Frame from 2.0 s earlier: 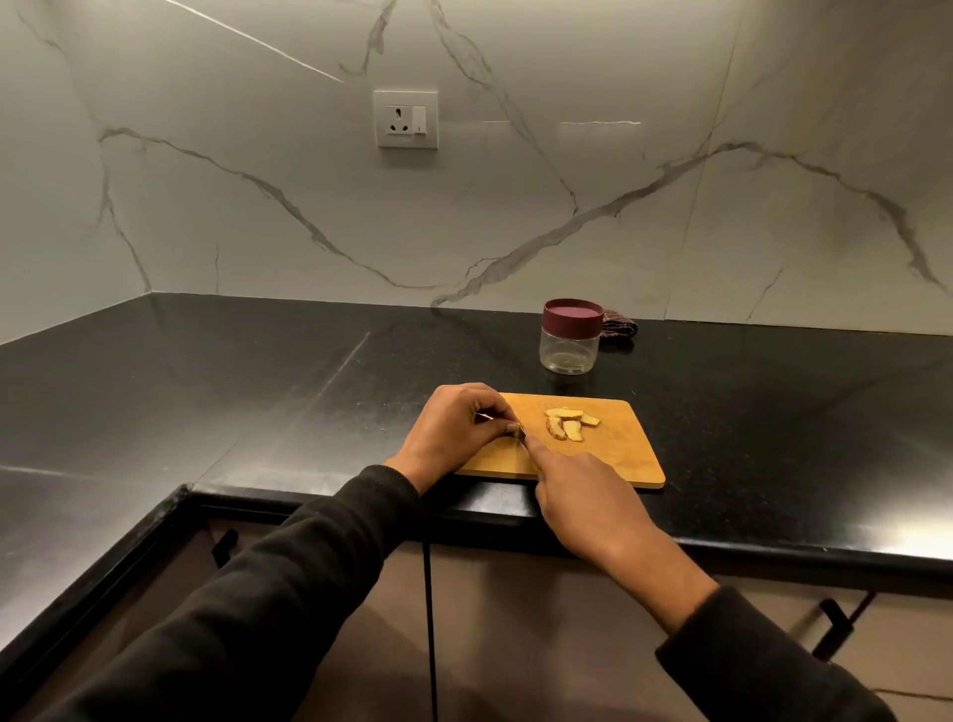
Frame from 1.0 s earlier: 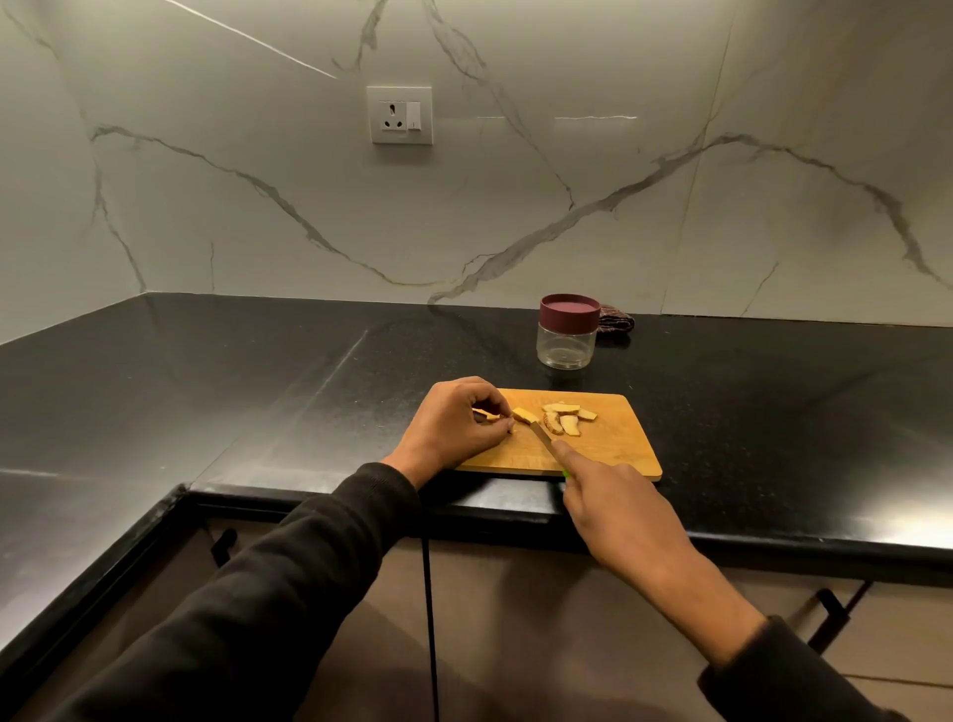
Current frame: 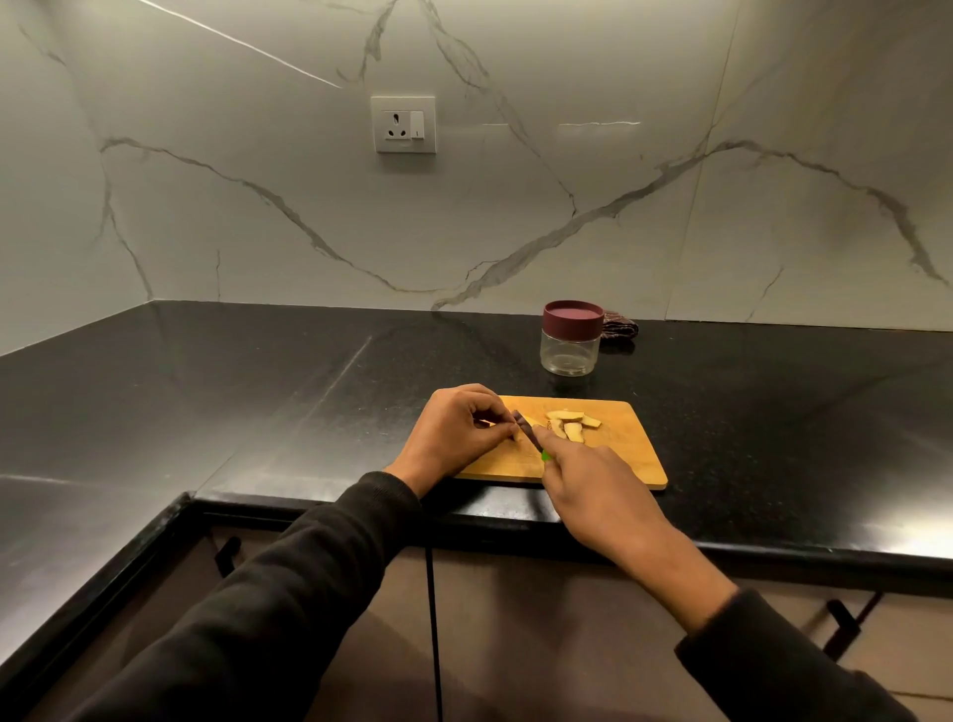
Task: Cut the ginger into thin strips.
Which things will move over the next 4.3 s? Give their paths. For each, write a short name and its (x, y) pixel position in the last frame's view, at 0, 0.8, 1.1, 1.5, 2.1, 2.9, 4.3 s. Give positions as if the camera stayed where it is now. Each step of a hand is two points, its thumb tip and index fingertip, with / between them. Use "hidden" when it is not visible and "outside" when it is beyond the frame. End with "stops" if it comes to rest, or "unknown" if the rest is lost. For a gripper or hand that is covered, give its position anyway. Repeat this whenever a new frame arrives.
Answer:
right hand: (547, 449)/(532, 406) (532, 435)/(514, 397) (532, 445)/(514, 406) (534, 459)/(518, 416) (549, 477)/(535, 427) (557, 457)/(539, 411) (561, 462)/(536, 415)

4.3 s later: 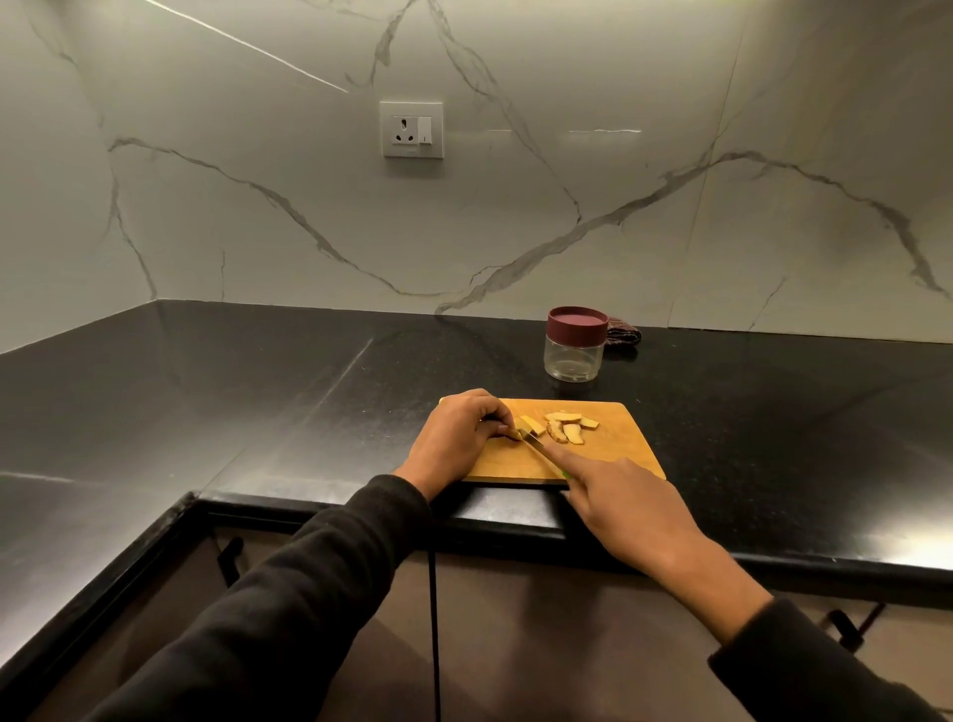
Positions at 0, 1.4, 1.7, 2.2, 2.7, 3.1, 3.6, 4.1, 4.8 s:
small knife with green handle: (541, 448) (552, 430) (541, 442) (542, 444) (537, 442) (533, 440) (516, 446) (507, 451) (505, 452)
ginger piece: (505, 433) (507, 436) (504, 433) (501, 431) (492, 435) (488, 442) (491, 446) (495, 450) (496, 454)
left hand: (501, 426)/(510, 430) (495, 423)/(511, 425) (499, 422)/(518, 425) (521, 436)/(515, 429) (507, 442)/(510, 437) (497, 446)/(502, 440) stops
right hand: (567, 468)/(542, 421) (576, 442)/(553, 401) (560, 454)/(540, 417) (561, 456)/(544, 414) (560, 458)/(545, 410) (558, 456)/(544, 406) (532, 460)/(522, 410) (515, 470)/(509, 415) (510, 461)/(503, 412)

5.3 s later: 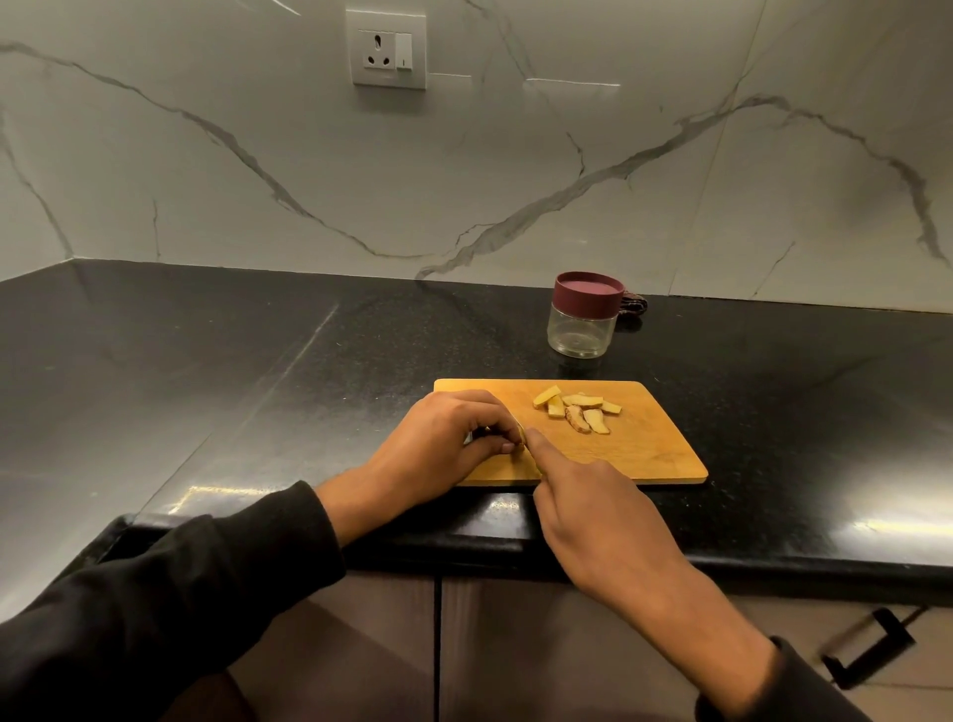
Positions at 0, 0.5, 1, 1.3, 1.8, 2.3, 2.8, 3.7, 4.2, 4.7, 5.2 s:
left hand: (511, 444)/(522, 439) (509, 443)/(520, 438) (511, 444)/(519, 439) (511, 444)/(519, 439) (512, 446)/(517, 437) (513, 444)/(536, 424) (515, 445)/(521, 439) (512, 446)/(514, 439) (510, 447)/(534, 431) (513, 445)/(516, 440) (511, 442)/(517, 440)
right hand: (534, 461)/(527, 401) (535, 460)/(523, 400) (547, 494)/(533, 421) (562, 509)/(538, 426) (590, 513)/(556, 425) (582, 519)/(551, 440) (548, 475)/(536, 407) (591, 518)/(554, 436) (600, 526)/(555, 446) (552, 480)/(536, 415) (539, 471)/(523, 406)

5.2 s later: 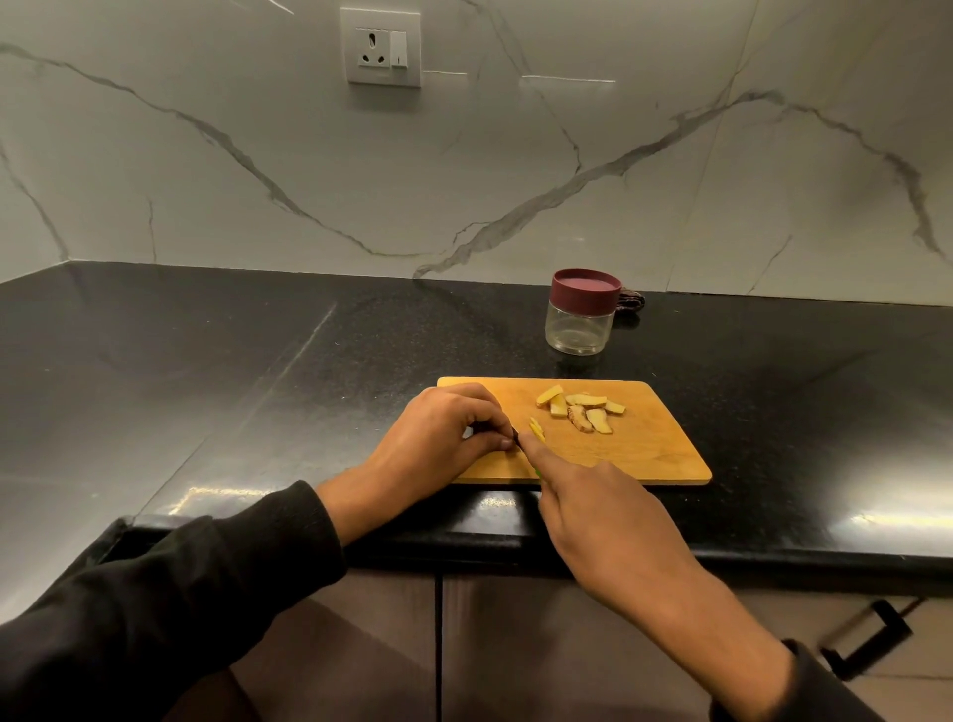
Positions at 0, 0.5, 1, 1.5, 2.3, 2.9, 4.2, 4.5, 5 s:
small knife with green handle: (526, 454) (535, 465) (535, 466) (547, 449) (528, 452) (532, 469) (538, 440) (550, 437) (550, 440)
left hand: (510, 440)/(516, 437) (511, 442)/(513, 436) (511, 440)/(533, 424) (508, 441)/(513, 437) (511, 441)/(515, 435) (513, 438)/(526, 432) (500, 416)/(507, 397) (504, 422)/(510, 405) (534, 390)/(533, 384)
right hand: (538, 468)/(521, 403) (600, 524)/(550, 446) (599, 525)/(549, 450) (570, 496)/(552, 423) (554, 498)/(538, 424) (581, 535)/(538, 456) (571, 468)/(553, 399) (582, 460)/(560, 401) (583, 464)/(561, 406)

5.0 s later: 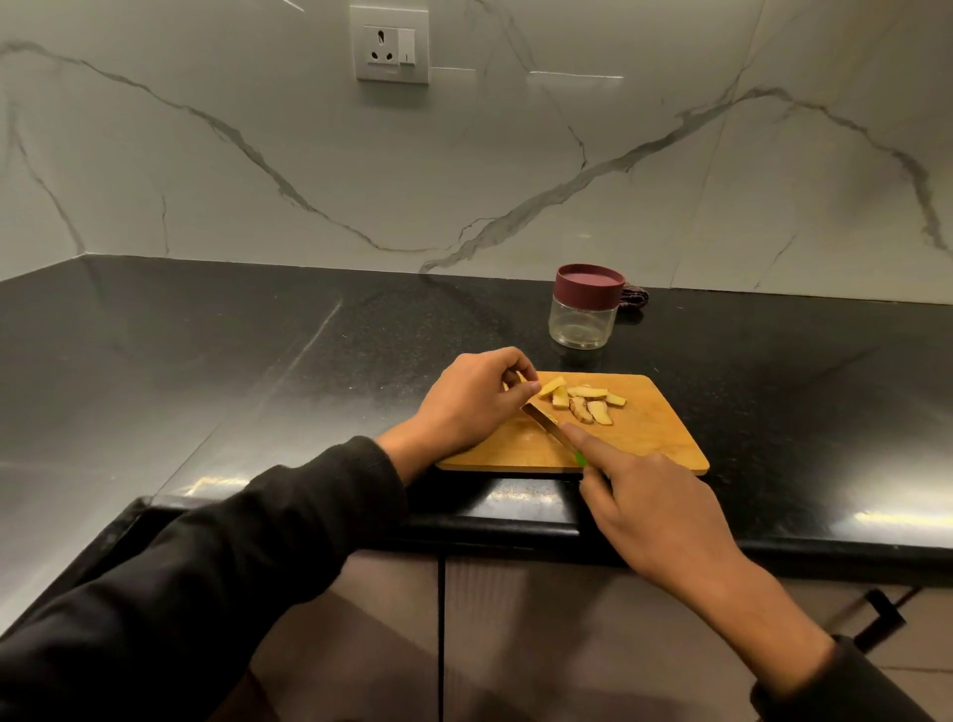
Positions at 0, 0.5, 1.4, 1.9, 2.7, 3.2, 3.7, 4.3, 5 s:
small knife with green handle: (551, 429) (554, 430) (549, 427) (548, 427) (518, 435) (518, 441) (527, 455) (530, 454) (531, 431)
ginger slice: (551, 386) (558, 386) (505, 425) (505, 432) stops
left hand: (536, 382)/(536, 376) (565, 384)/(563, 377) (502, 434)/(527, 417) (502, 432)/(506, 424) stops
right hand: (583, 452)/(561, 396) (582, 450)/(564, 395) (581, 449)/(561, 394) (576, 449)/(562, 391) (524, 445)/(514, 389) (545, 480)/(529, 407) (575, 513)/(539, 437) (571, 501)/(549, 424) (551, 463)/(531, 401)

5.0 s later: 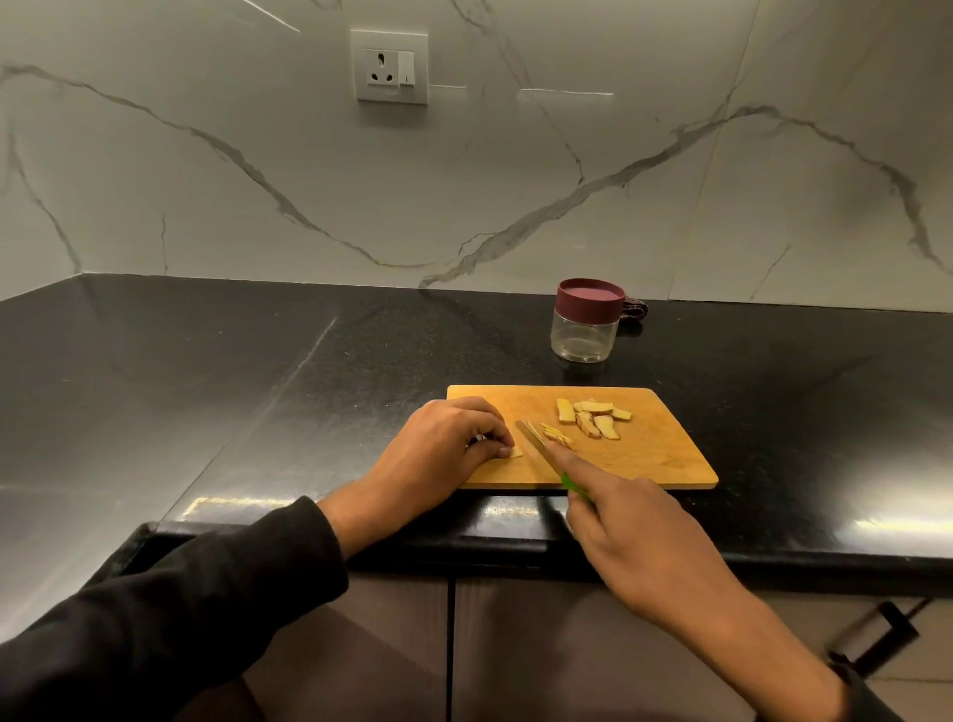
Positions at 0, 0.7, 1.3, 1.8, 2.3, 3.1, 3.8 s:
small knife with green handle: (542, 448) (527, 463) (532, 473) (532, 472) (530, 450) (524, 456) (529, 471)
left hand: (508, 446)/(512, 443) (507, 446)/(513, 442) (507, 446)/(526, 436) (508, 446)/(528, 427) (507, 445)/(513, 442) stops
right hand: (563, 481)/(541, 418) (551, 501)/(535, 428) (590, 524)/(550, 447) (582, 524)/(549, 450) (546, 480)/(534, 416) (531, 468)/(515, 408) (583, 527)/(547, 445)

